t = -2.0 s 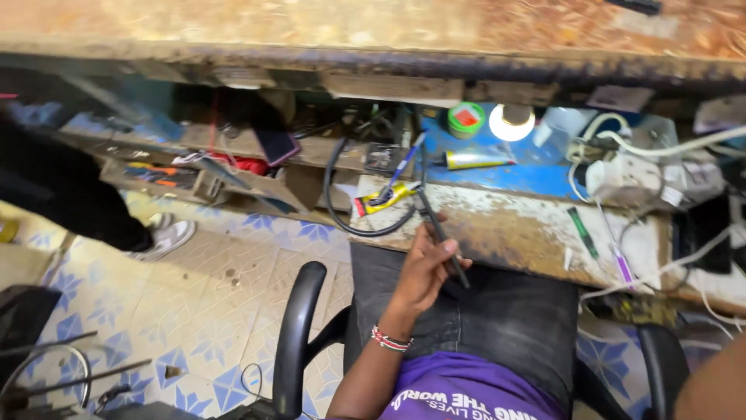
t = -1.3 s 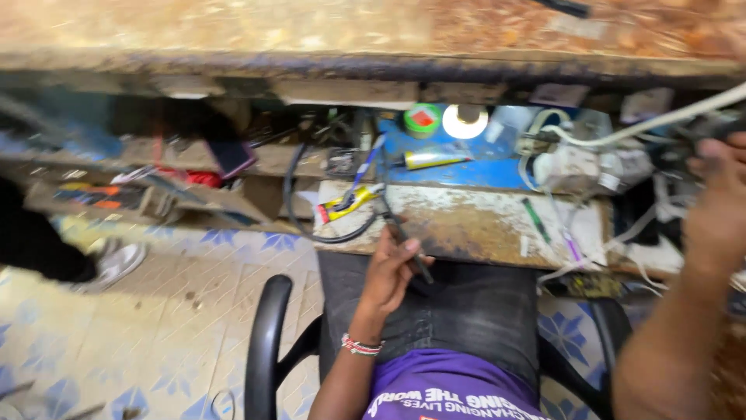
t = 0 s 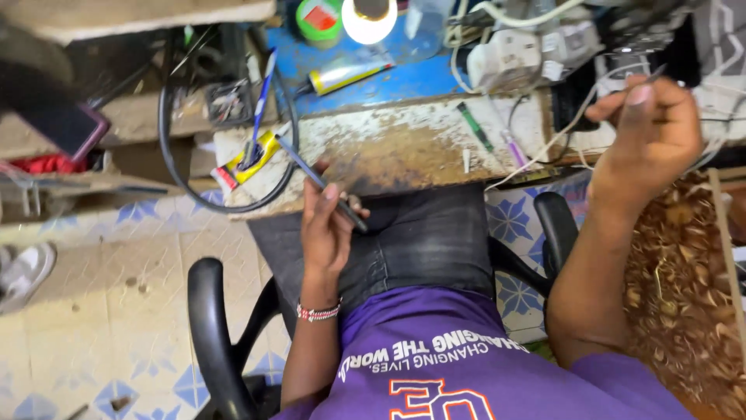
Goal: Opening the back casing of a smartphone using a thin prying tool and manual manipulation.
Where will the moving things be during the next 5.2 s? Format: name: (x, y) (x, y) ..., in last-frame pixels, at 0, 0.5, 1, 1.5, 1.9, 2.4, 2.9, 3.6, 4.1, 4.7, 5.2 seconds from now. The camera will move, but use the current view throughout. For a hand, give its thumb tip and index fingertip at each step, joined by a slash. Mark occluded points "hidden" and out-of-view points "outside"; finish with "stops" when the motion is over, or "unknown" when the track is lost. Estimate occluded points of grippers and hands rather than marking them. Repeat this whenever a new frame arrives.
black smartphone: (322, 183) (316, 184) (320, 184) (328, 181) (329, 173) (325, 176) (323, 176) (326, 176) (323, 180) (334, 176) (330, 169)
thin metal prying tool: (655, 75) hidden hidden hidden (377, 218) (374, 218) (375, 216) (379, 214) (375, 216) (380, 216) hidden
left hand: (336, 188)/(326, 163) (331, 188)/(323, 162) (334, 187)/(326, 163) (342, 185)/(329, 164) (350, 192)/(322, 170) (363, 199)/(307, 153) (369, 201)/(308, 160) (366, 201)/(307, 154) (369, 200)/(300, 161) (370, 199)/(318, 154) (364, 187)/(314, 154)
right hand: (643, 84)/(634, 87) outside (687, 11)/(675, 8) (586, 136)/(583, 145) (386, 220)/(382, 214) (387, 220)/(381, 214) (385, 215)/(378, 211) (389, 215)/(384, 210) (383, 218)/(380, 216) (385, 212)/(381, 214) (391, 193)/(383, 184)

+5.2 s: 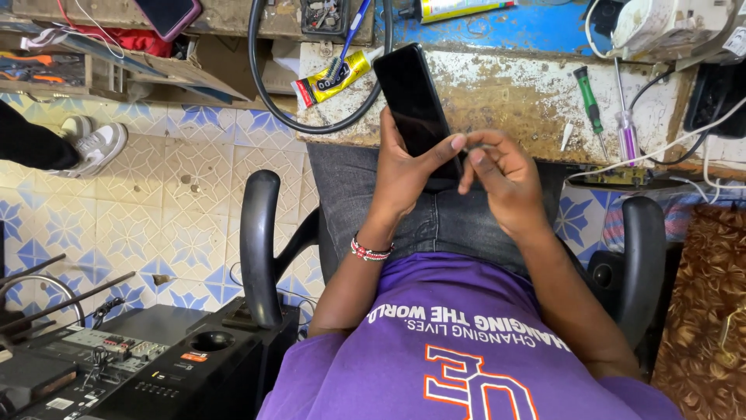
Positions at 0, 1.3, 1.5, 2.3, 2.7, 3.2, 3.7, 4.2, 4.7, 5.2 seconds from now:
black smartphone: (418, 111) (417, 53) (418, 54) (415, 59) (405, 61) (404, 67) (404, 88) (401, 89) (398, 93) (398, 98)
thin metal prying tool: hidden hidden hidden hidden hidden (491, 104) (467, 137) (472, 132) (486, 147) (499, 162)
small SIM card tray: hidden hidden (458, 100) (458, 98) (462, 107) (465, 113) stops
left hand: (453, 139)/(404, 91) (456, 72)/(390, 51) (458, 75)/(392, 55) (452, 79)/(385, 45) (443, 80)/(399, 60) (437, 82)/(407, 55) (439, 87)/(415, 81) (444, 93)/(407, 84) (452, 100)/(382, 79) (438, 105)/(394, 71)
right hand: (478, 153)/(471, 141) (463, 92)/(462, 112) (465, 94)/(457, 110) (468, 100)/(457, 100) (476, 102)/(472, 95) (497, 110)/(498, 99) (470, 141)/(473, 135) (477, 135)/(478, 136) (467, 133)/(469, 139) (465, 147)/(468, 145)

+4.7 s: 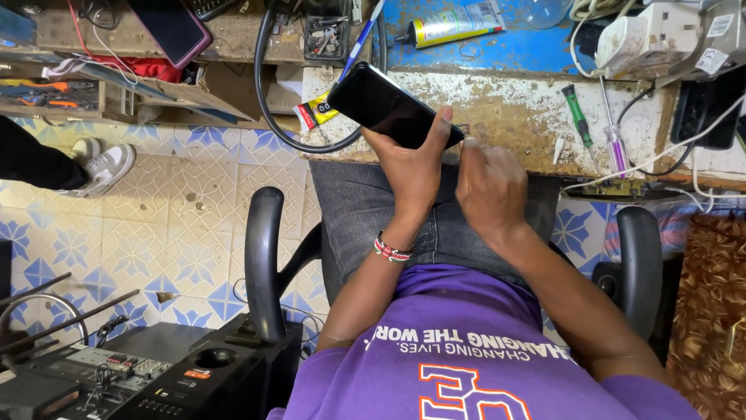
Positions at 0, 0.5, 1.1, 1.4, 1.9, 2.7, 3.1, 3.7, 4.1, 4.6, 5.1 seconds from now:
black smartphone: (395, 112) (395, 117) (401, 115) (398, 114) (405, 113) (428, 125) (436, 128) (431, 150) (442, 162) (451, 160) (458, 138)
thin metal prying tool: (479, 161) (492, 175) (462, 167) (484, 182) (480, 179) (480, 170) (484, 160) (483, 165) (494, 180) (514, 174) hidden
left hand: (446, 117)/(380, 99) (432, 122)/(390, 91) (440, 131)/(404, 87) (435, 129)/(403, 86) (439, 135)/(402, 89) (458, 170)/(428, 111) (471, 175)/(432, 113) (462, 157)/(423, 110) (463, 174)/(429, 130) (463, 187)/(482, 110) (470, 174)/(441, 74)
right hand: (462, 147)/(463, 154) (459, 161)/(462, 159) (463, 164)/(456, 147) (457, 170)/(450, 153) (463, 172)/(457, 159) (460, 160)/(453, 150) (473, 145)/(461, 138) (468, 141)/(458, 137) (475, 162)/(466, 153) (489, 161)/(478, 150) (521, 125)/(503, 123)

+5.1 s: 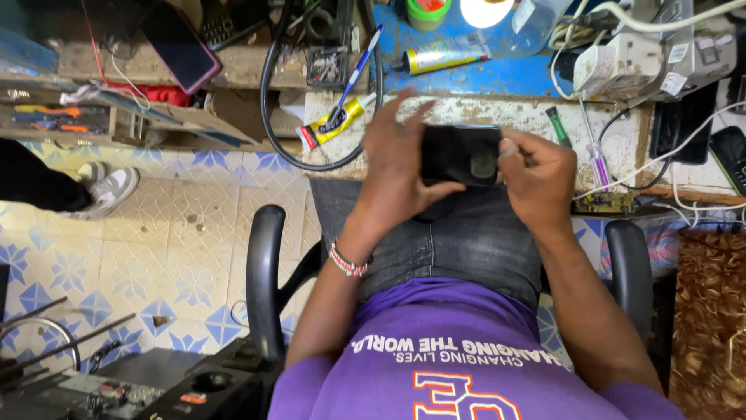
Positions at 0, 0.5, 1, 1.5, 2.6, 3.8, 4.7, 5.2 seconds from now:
black smartphone: (449, 155) (431, 134) (434, 145) (417, 146) (444, 161) (468, 178) (427, 242) (437, 254)
thin metal prying tool: hidden hidden hidden (482, 210) (487, 203) (522, 199) (474, 256) (473, 256)
left hand: (461, 188)/(432, 98) (451, 140)/(432, 141) (458, 147)/(434, 145) (458, 169)/(415, 131) (463, 204)/(441, 143) (475, 226)/(453, 163) (431, 268)/(417, 218) (446, 277)/(438, 237)
right hand: (506, 143)/(490, 141) (471, 183)/(467, 169) (483, 198)/(477, 180) (472, 196)/(467, 187) (472, 187)/(465, 183) (508, 181)/(494, 163) (455, 242)/(445, 232) (457, 249)/(447, 241)

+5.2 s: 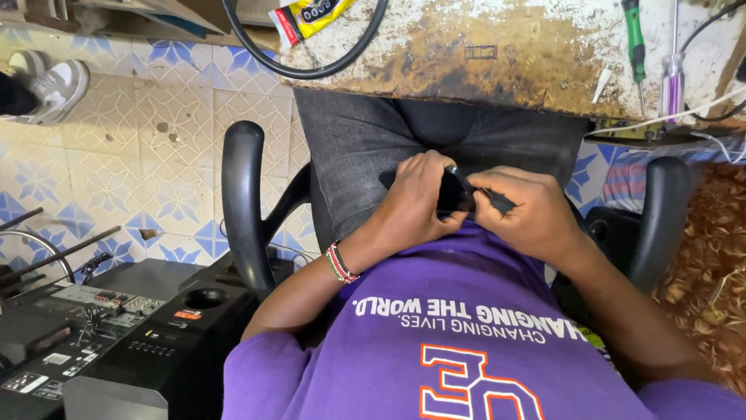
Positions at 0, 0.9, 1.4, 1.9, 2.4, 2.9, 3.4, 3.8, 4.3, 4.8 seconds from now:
black smartphone: (450, 191) (459, 205) (464, 208) (465, 206) (406, 152) (416, 127) (432, 57) (456, 58) (493, 80) (499, 85)
thin metal prying tool: (497, 199) (499, 208) (498, 211) (495, 203) (513, 134) (531, 62) stops
left hand: (456, 218)/(454, 172) (467, 218)/(474, 162) (463, 224)/(479, 168) (470, 216)/(482, 167) (382, 151)/(449, 95) (371, 103)/(467, 69) (441, 57)/(418, 31) (476, 110)/(416, 40) (524, 148)/(468, 24) (544, 138)/(464, 28)
right hand: (477, 190)/(467, 179) (485, 197)/(462, 188) (486, 204)/(470, 191) (482, 203)/(465, 199) (545, 60)/(536, 54) (563, 99)/(555, 87) (482, 146)/(473, 116) (519, 139)/(513, 107) (552, 87)/(537, 55) (548, 22)/(529, 21)

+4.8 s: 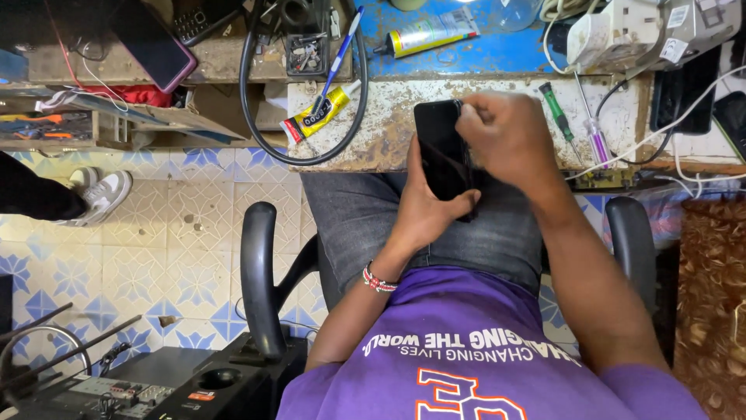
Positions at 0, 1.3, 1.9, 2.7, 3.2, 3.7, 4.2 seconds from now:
black smartphone: (445, 154) (416, 141) (390, 152) (389, 146) (386, 105) (361, 116) (375, 132)
left hand: (483, 187)/(415, 120) (425, 175)/(397, 127) (371, 152)/(429, 139) (348, 142)/(422, 124) (342, 86)/(395, 69) (315, 101)/(375, 82) (332, 132)/(400, 119)
right hand: (468, 111)/(457, 111) (452, 155)/(442, 143) (411, 217)/(427, 166) (404, 214)/(427, 149) (451, 131)/(449, 102) (490, 121)/(489, 114) (419, 182)/(424, 155)

